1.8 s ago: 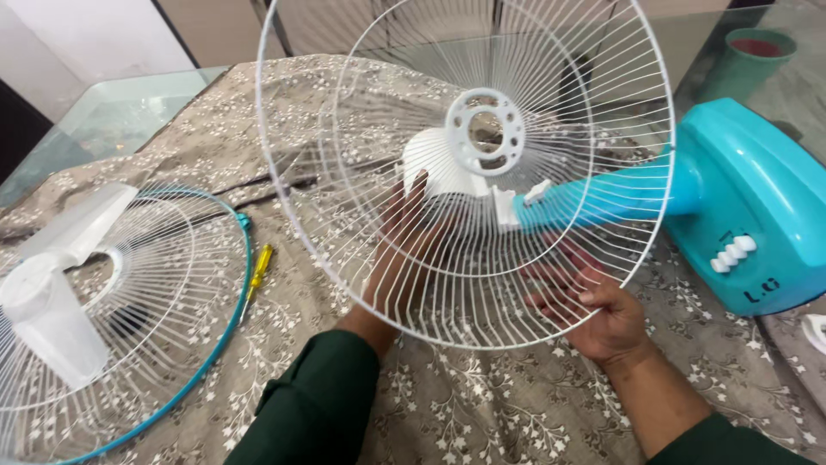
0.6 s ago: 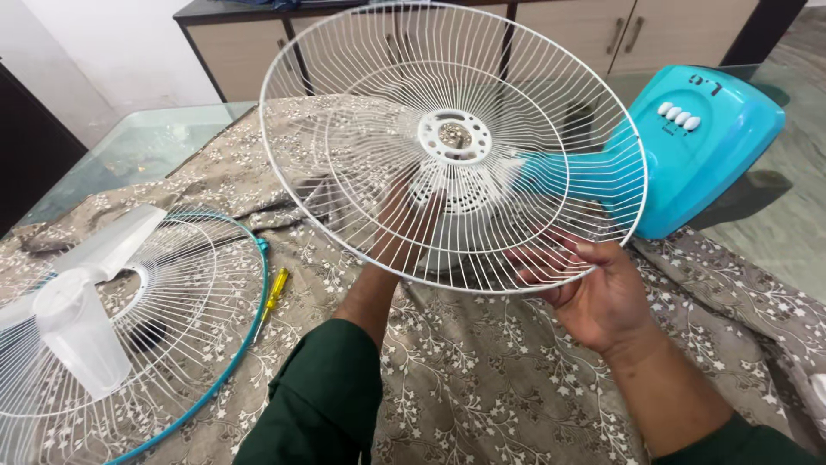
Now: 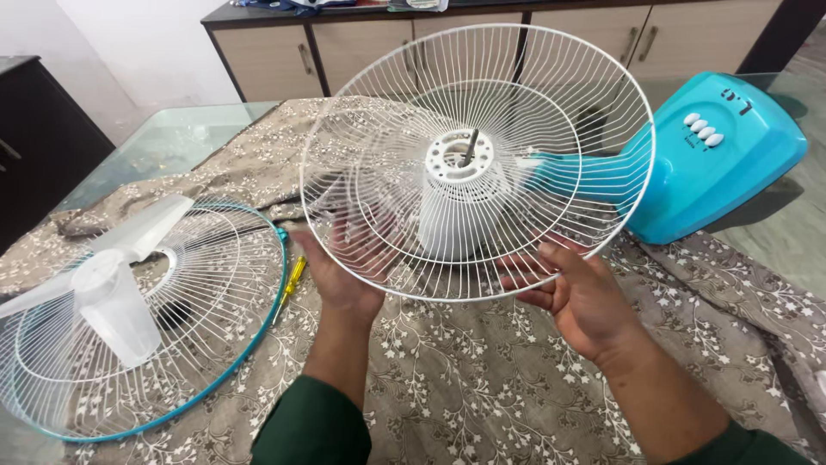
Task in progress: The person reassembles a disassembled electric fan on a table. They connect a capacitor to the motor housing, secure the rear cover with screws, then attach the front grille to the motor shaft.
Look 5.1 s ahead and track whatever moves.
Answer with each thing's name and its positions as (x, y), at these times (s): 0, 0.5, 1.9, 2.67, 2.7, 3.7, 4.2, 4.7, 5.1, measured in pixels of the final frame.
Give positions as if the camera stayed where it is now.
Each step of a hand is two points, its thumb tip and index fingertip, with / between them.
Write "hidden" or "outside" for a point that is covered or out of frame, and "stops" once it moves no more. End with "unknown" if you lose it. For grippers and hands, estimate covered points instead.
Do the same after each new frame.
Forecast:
white wire fan grille: (465, 158) (458, 171) (331, 167) (345, 173) stops
turquoise fan stand with white motor: (604, 176) (604, 176) (612, 190) (632, 253) (634, 254) (636, 266) (637, 263) (629, 264) (616, 248)
left hand: (287, 228)/(359, 191) (308, 214)/(349, 192) (290, 218)/(265, 236) (414, 272)/(416, 283) (414, 275)/(416, 289) (429, 288)/(429, 281) (426, 291)/(421, 283) (414, 267)/(426, 288) (414, 263)/(408, 247)
right hand: (548, 243)/(529, 241) (513, 284)/(505, 270) (614, 174)/(588, 184) (641, 263)/(616, 235) (642, 266)/(617, 236) (659, 253)/(629, 242) (682, 254)/(638, 240) (517, 343)/(503, 375) (497, 317)/(498, 345)

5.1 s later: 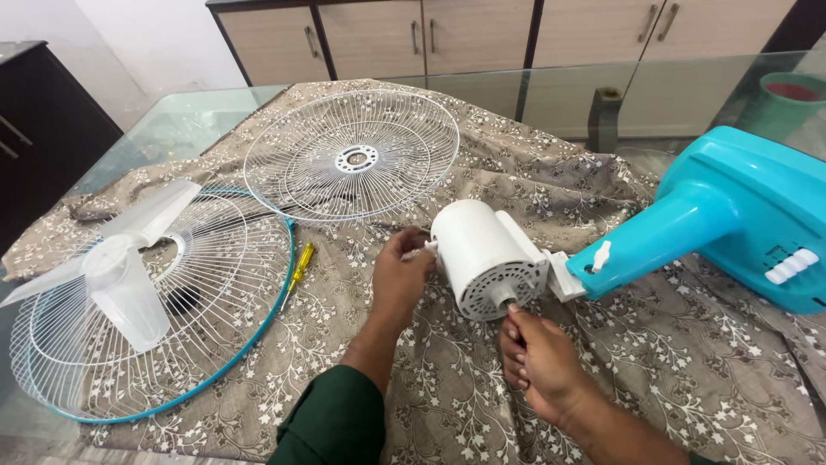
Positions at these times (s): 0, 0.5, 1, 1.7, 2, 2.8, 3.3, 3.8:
left hand: (429, 252)/(421, 236) (426, 244)/(419, 227) (436, 248)/(431, 232) (466, 256)/(431, 231) (430, 236)/(431, 240) (479, 312)/(473, 319) (497, 287)/(505, 307) (485, 274)/(491, 292)
right hand: (515, 308)/(517, 337) (513, 305)/(513, 334) (513, 327)/(525, 353) (577, 262)/(611, 278) (584, 273)/(608, 272) (657, 262)/(634, 261) (626, 242)/(629, 239) (615, 239)/(617, 237)

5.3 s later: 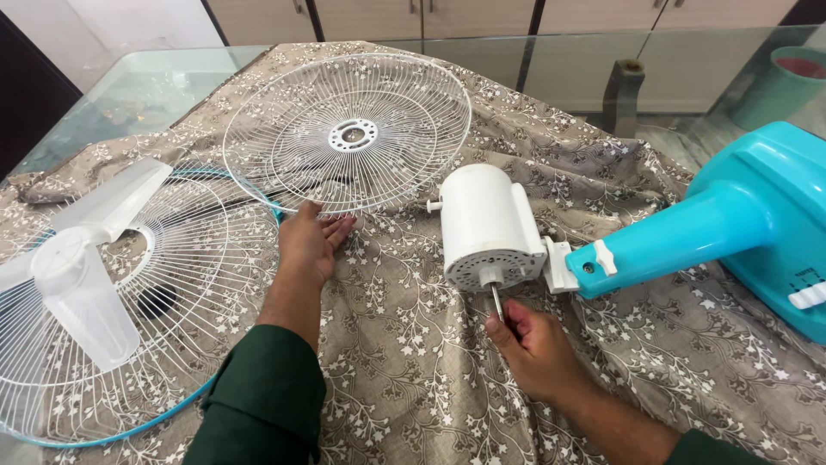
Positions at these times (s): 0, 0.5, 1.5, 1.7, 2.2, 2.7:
white wire fan grille: (351, 134) (354, 140) (380, 142) stops
turquoise fan stand with white motor: (665, 240) (666, 242) (692, 240) (692, 240) (694, 251) (694, 253)
left hand: (310, 205)/(320, 211) (316, 204)/(323, 215) (625, 270)/(627, 247) (603, 267)/(634, 254) (625, 258)/(625, 238) (610, 269)/(618, 248)
right hand: (487, 323)/(491, 333) (484, 323)/(486, 328) (742, 231)/(710, 225) (754, 230)/(711, 219) (744, 244)/(731, 229) (749, 248)/(728, 234)

